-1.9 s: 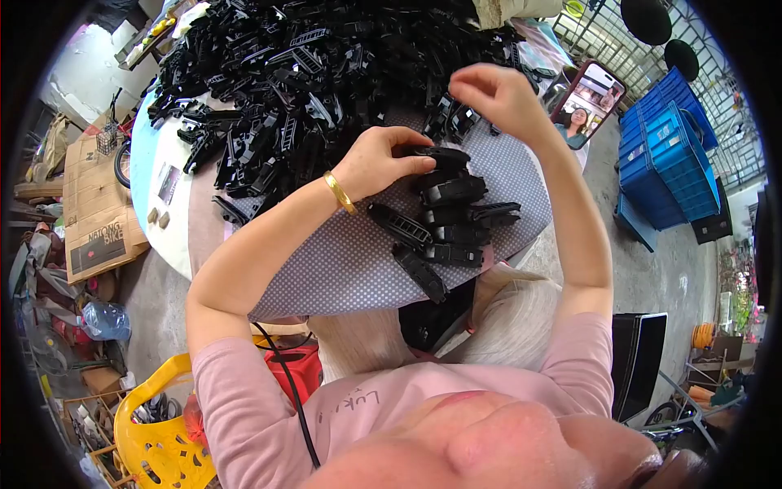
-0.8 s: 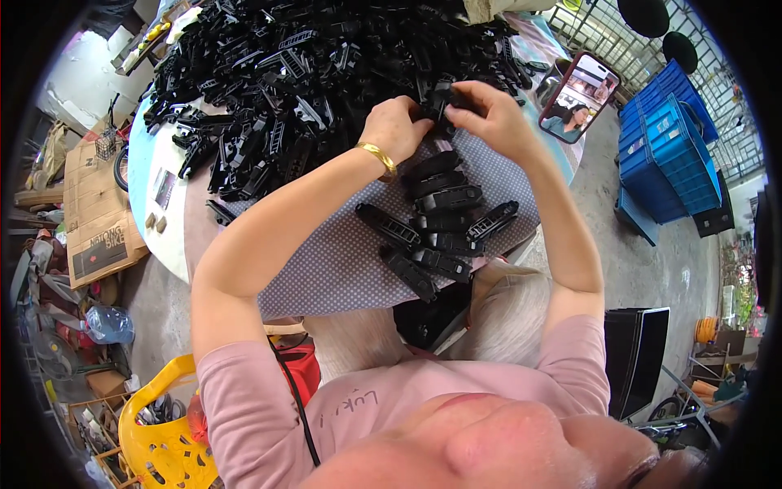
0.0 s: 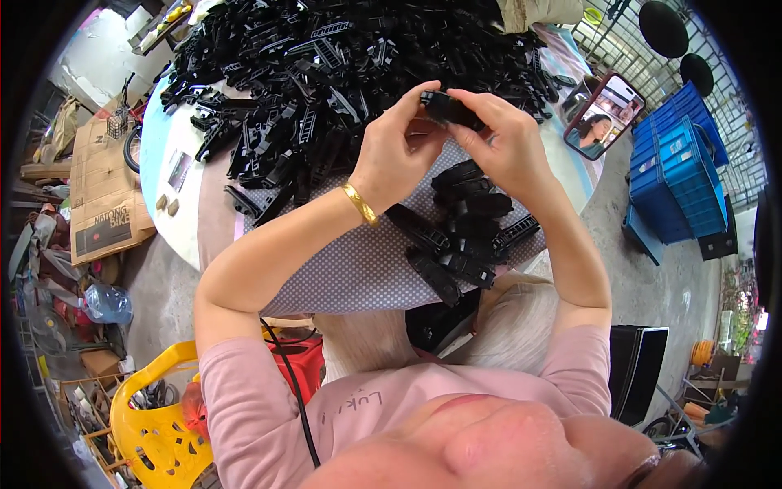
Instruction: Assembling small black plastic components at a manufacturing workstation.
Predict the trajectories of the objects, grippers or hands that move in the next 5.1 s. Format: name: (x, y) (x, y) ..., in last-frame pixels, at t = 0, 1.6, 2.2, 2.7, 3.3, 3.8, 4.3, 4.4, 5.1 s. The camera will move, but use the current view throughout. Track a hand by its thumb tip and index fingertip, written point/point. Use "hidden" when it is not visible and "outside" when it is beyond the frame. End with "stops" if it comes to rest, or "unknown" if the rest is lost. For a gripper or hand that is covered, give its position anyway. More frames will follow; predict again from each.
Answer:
black plastic cover: (457, 112) (470, 181) (474, 201) (476, 207) stops
black plastic lever: (434, 105) (454, 174) (456, 204) stops
black plastic cover: hidden hidden hidden (496, 118) (466, 112) (491, 119) (456, 145) (456, 148) (457, 160)
black plastic lever: hidden hidden hidden hidden (433, 112) (449, 129) (442, 144) (441, 149) (450, 151)
left hand: (444, 139)/(432, 85) (463, 187)/(460, 168) (474, 186)/(475, 180) (470, 188)/(478, 188) (442, 140)/(431, 95) (444, 137)/(443, 109) (435, 127)/(451, 136) (439, 136)/(451, 140) (446, 174)/(455, 139)
right hand: (456, 130)/(453, 96) (489, 148)/(481, 141) (495, 65)/(498, 46) (503, 125)/(484, 106) (447, 121)/(440, 102) (481, 133)/(474, 108) (476, 148)/(465, 129) (473, 150)/(462, 131) (471, 180)/(465, 137)

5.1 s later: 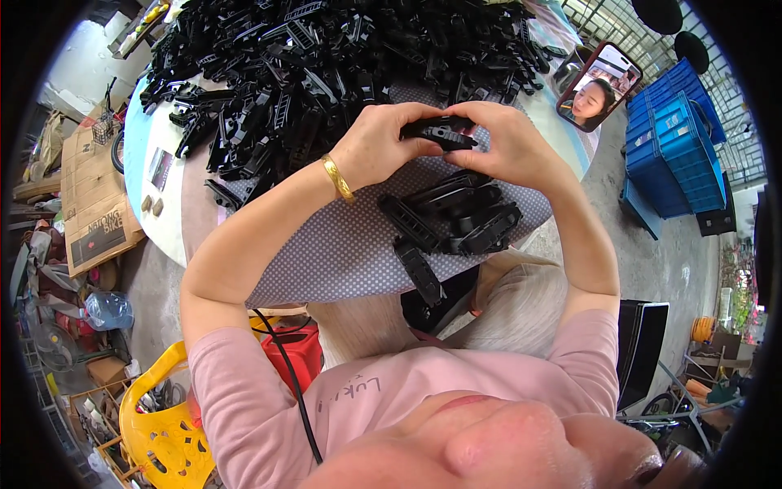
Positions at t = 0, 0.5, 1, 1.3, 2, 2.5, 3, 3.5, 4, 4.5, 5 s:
black plastic cover: (442, 134) (445, 138) (446, 166) stops
black plastic lever: (434, 126) (432, 135) (442, 161) (442, 161) (442, 161) (442, 161) (442, 161) (442, 161) (442, 161) hidden hidden
black plastic cover: hidden hidden hidden (468, 11) (428, 104) (438, 97) (426, 97) (442, 105) (443, 133) (460, 155) (453, 166)
black plastic lever: hidden hidden hidden hidden (399, 80) (413, 90) (413, 92) (428, 97) (426, 127) (455, 148) (449, 161)
left hand: (432, 150)/(439, 113) (441, 156)/(446, 128) (418, 131)/(420, 113) (369, 109)/(365, 100) (418, 117)/(396, 63) (412, 106)/(418, 70) (415, 111)/(418, 77) (420, 116)/(427, 80) (429, 137)/(432, 118) (441, 155)/(444, 145) (444, 151)/(451, 149)
right hand: (458, 156)/(450, 111) (468, 118)/(462, 102) (453, 10)/(471, 4) (463, 21)/(471, 12) (450, 106)/(425, 88) (461, 104)/(437, 85) (447, 107)/(434, 84) (442, 130)/(444, 85) (465, 112)/(460, 85) (468, 11)/(479, 7) (500, 88)/(499, 61)

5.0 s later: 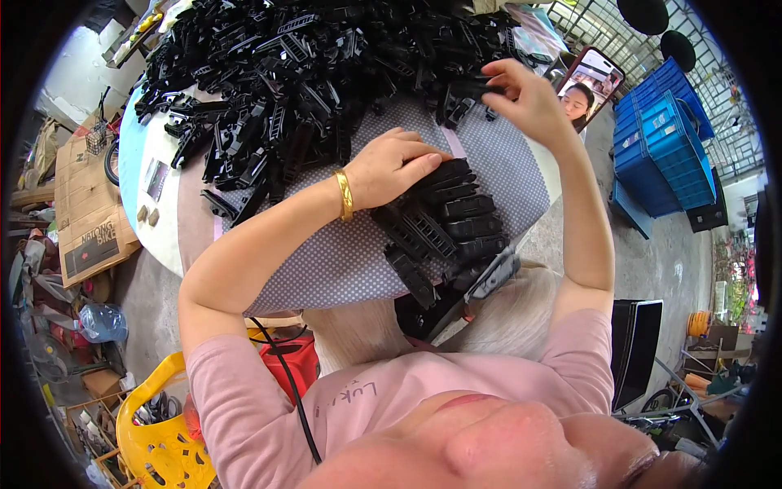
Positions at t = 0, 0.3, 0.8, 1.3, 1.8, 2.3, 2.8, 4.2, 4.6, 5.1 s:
black plastic cover: (474, 89) (463, 114) (428, 116) (420, 121) (426, 114) (428, 118) (429, 153) (442, 171) stops
black plastic cover: hidden hidden hidden hidden hidden hidden hidden (494, 124) (427, 113) (422, 111)
black plastic lever: hidden hidden hidden hidden hidden hidden hidden (432, 97) (415, 92) (403, 102)
left hand: (436, 159)/(442, 157) (431, 153)/(435, 152) (420, 133)/(420, 106) (415, 126)/(414, 98) (419, 122)/(418, 93) (423, 132)/(422, 107) (441, 162)/(444, 147) (426, 114)/(426, 97) (424, 128)/(411, 107) (421, 130)/(405, 114)
right hand: (489, 97)/(487, 71) (472, 123)/(462, 99) (433, 132)/(430, 105) (441, 127)/(426, 109) (433, 144)/(436, 89) (442, 139)/(447, 109) (396, 4)/outside (497, 128)/(488, 111) (439, 119)/(426, 98) (432, 113)/(427, 97)

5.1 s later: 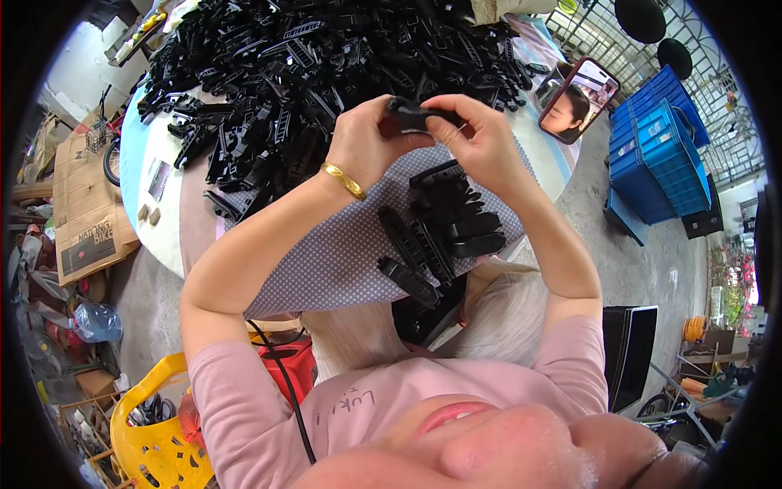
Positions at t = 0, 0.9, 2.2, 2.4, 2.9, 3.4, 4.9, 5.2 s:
black plastic cover: (422, 119) (429, 121) (446, 168) (453, 173) stops
black plastic lever: (403, 110) (420, 115) (440, 164) stops
black plastic cover: hidden hidden hidden (472, 108) (487, 133) (484, 129) (443, 127) (441, 145)
black plastic lever: hidden hidden hidden hidden hidden (425, 100) (427, 121) (429, 139)
left hand: (420, 137)/(405, 122) (423, 142)/(414, 119) (438, 168)/(435, 161) (430, 128)/(428, 108) (402, 92)/(400, 81) (397, 109)/(399, 106) (420, 141)/(425, 113) (428, 150)/(420, 134)
right hand: (431, 121)/(427, 105) (439, 130)/(438, 88) (485, 61)/(493, 57) (471, 126)/(470, 92) (475, 150)/(471, 127) (477, 154)/(471, 130) (447, 146)/(447, 118) (474, 92)/(467, 80)

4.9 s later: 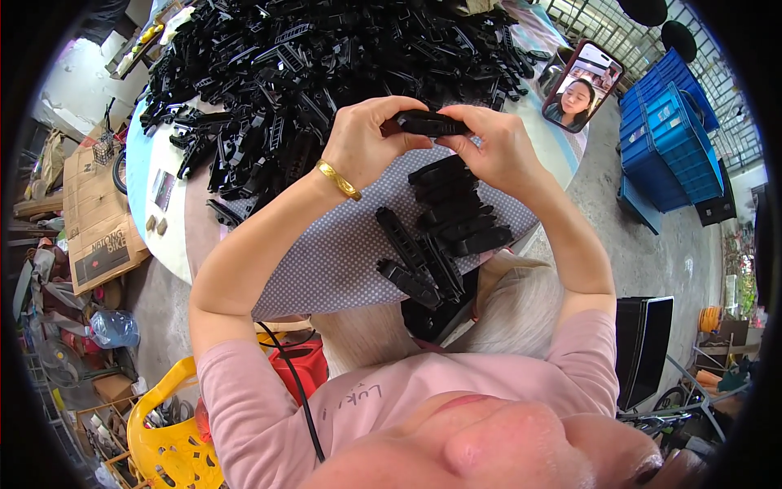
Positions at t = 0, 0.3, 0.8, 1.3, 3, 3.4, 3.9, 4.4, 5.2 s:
black plastic cover: (434, 123) (435, 142) (451, 155) (435, 167) (435, 167) (435, 167) (435, 167) (435, 167) hidden
black plastic lever: (418, 119) (424, 136) (447, 150) (434, 157) (434, 157) hidden hidden hidden hidden
black plastic cover: hidden hidden hidden (473, 68) (414, 137) (400, 125) (422, 128) (426, 143) (432, 152)
left hand: (416, 138)/(419, 109) (426, 147)/(417, 130) (436, 162)/(435, 149) (397, 101)/(410, 84) (396, 100)/(414, 122) (423, 137)/(418, 117) (412, 145)/(418, 110) (418, 156)/(420, 129) (375, 124)/(388, 101)
right hand: (444, 142)/(442, 114) (470, 84)/(462, 72) (478, 40)/(493, 37) (475, 88)/(470, 59) (436, 143)/(419, 117) (432, 142)/(413, 114) (431, 145)/(427, 111) (445, 153)/(435, 133) (431, 103)/(419, 78)

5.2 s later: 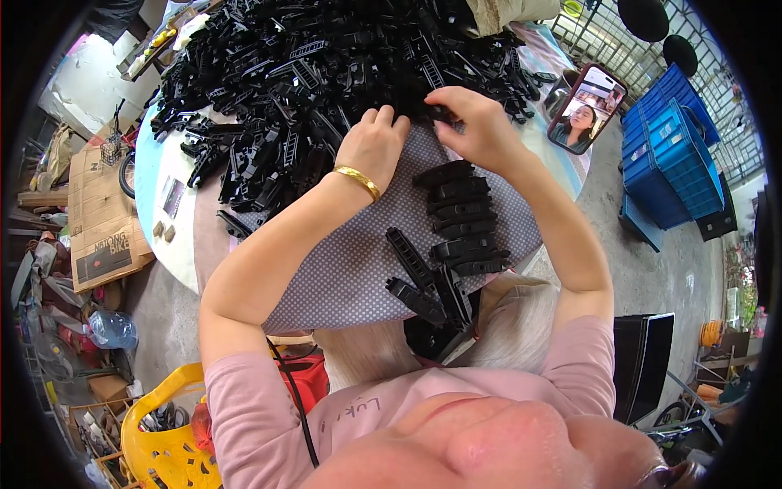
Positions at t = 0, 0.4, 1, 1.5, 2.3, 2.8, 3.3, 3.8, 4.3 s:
black plastic cover: (442, 115) (460, 145) (446, 129) (424, 132) (434, 133) hidden hidden hidden hidden
black plastic lever: hidden (409, 116) (401, 132) (404, 127) (417, 128) hidden hidden hidden hidden
bunch of black plastic clip assemblies: (462, 220) (462, 220) (462, 220) (462, 220) (462, 220) (468, 241) (479, 263) (499, 298) hidden
left hand: (386, 144)/(400, 121) (393, 132)/(403, 118) (404, 143)/(413, 118) (408, 139)/(408, 112) (425, 151)/(421, 120) (450, 204)/(451, 148) (481, 292)/(496, 201) (477, 345)/(520, 274) (458, 334)/(496, 305)
right hand: (442, 125)/(431, 100) (468, 154)/(456, 133) (460, 147)/(449, 119) (438, 152)/(428, 121) (444, 153)/(444, 128) (459, 205)/(452, 144) (504, 249)/(503, 208) (531, 311)/(522, 277) (452, 126)/(446, 90)

